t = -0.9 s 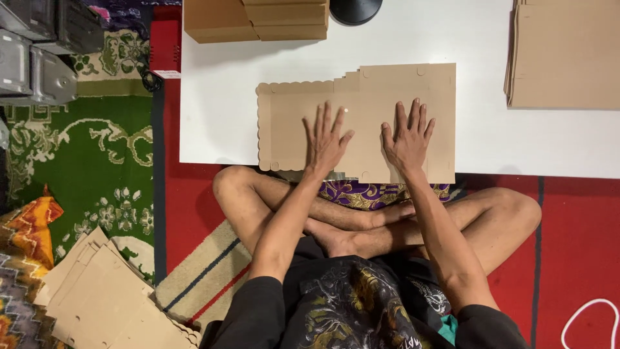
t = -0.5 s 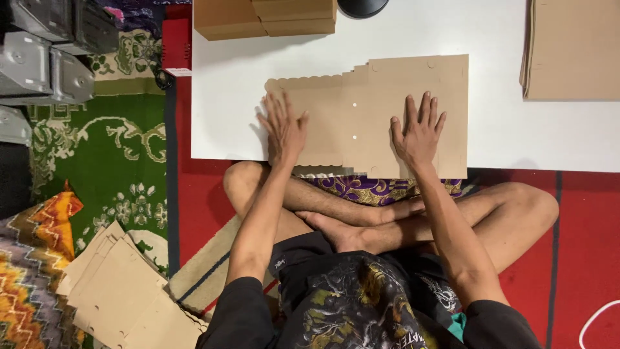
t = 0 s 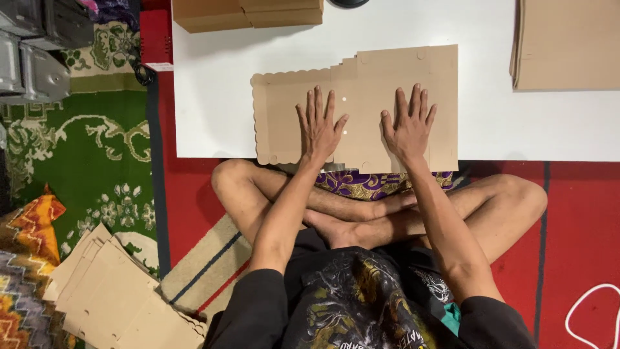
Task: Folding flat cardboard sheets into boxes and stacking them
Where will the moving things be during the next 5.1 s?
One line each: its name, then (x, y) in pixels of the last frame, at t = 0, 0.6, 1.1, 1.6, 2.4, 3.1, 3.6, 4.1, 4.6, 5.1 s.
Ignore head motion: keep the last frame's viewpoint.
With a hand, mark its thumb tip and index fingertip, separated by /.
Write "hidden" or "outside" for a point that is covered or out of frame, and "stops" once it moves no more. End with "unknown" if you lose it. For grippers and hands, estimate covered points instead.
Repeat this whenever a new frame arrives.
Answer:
left hand: (348, 117)/(332, 92) (343, 97)/(321, 72) (331, 115)/(316, 91) (322, 95)/(301, 73) (305, 105)/(283, 86) (343, 111)/(326, 89) (341, 108)/(324, 84) (337, 117)/(319, 92) (344, 105)/(325, 83) (329, 113)/(312, 89)

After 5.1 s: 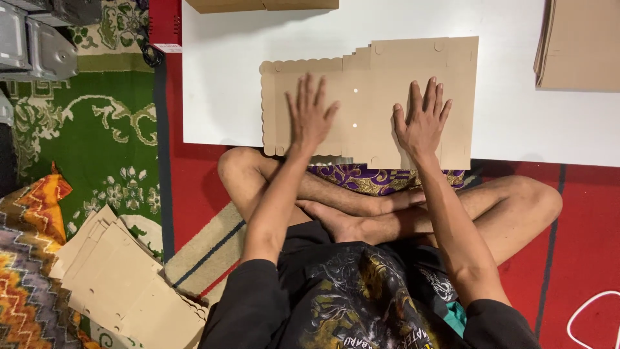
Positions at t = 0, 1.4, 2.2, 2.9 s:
flat scalloped-edge cardboard box sheet: (368, 107) (368, 107) (350, 105) (347, 108)
left hand: (339, 104)/(323, 78) (315, 95)/(289, 77) (354, 112)/(345, 86) (352, 114)/(343, 87)
right hand: (395, 106)/(413, 83) (395, 105)/(414, 83) (359, 103)/(364, 80) (370, 106)/(380, 81)

